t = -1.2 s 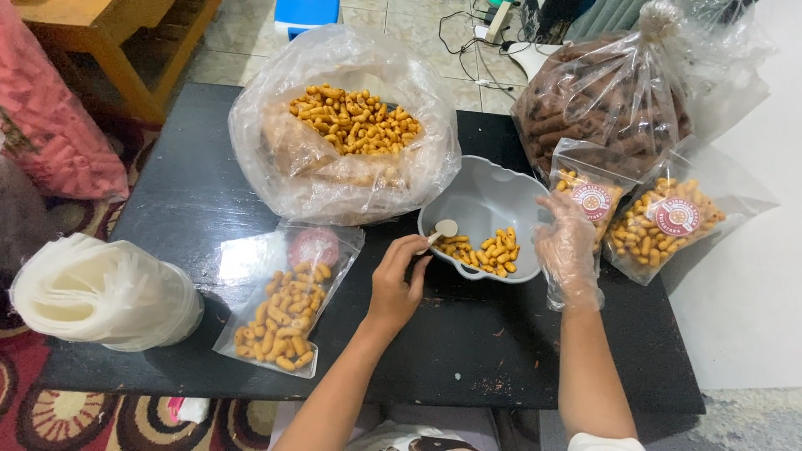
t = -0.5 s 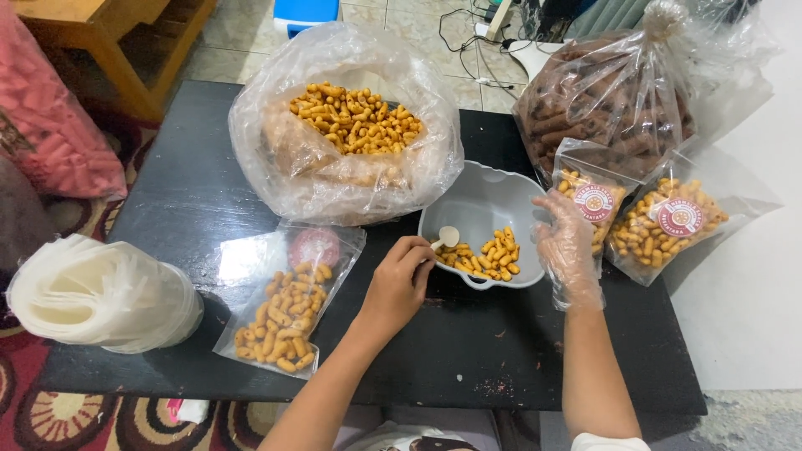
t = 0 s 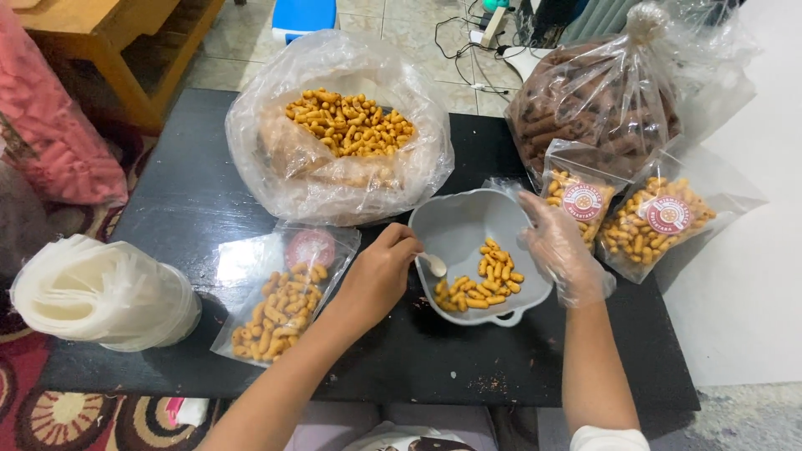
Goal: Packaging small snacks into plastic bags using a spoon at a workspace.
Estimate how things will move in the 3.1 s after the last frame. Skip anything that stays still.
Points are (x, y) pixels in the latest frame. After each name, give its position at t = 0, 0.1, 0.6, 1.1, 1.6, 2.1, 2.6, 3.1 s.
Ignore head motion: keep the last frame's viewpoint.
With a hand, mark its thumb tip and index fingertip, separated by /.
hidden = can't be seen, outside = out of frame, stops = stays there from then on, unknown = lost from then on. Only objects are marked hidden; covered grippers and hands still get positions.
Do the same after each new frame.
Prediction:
gray plastic bowl: (481, 256) (482, 266) (485, 256) (471, 238) stops
small white plastic spoon: (429, 261) (426, 265) (440, 270) (454, 269) (461, 263) (450, 250) stops
left hand: (410, 252)/(419, 254) (407, 258)/(414, 259) (413, 287)/(418, 284) (424, 297)/(432, 283) (419, 304)/(429, 270) (420, 372)/(424, 357) (423, 384)/(422, 337) (419, 393)/(433, 349)
right hand: (524, 238)/(515, 197) (513, 236)/(495, 196) (466, 204)/(452, 190) (542, 292)/(542, 257) (523, 297)/(521, 259) (521, 267)/(516, 239) (521, 244)/(511, 224) (386, 143)/(365, 137)

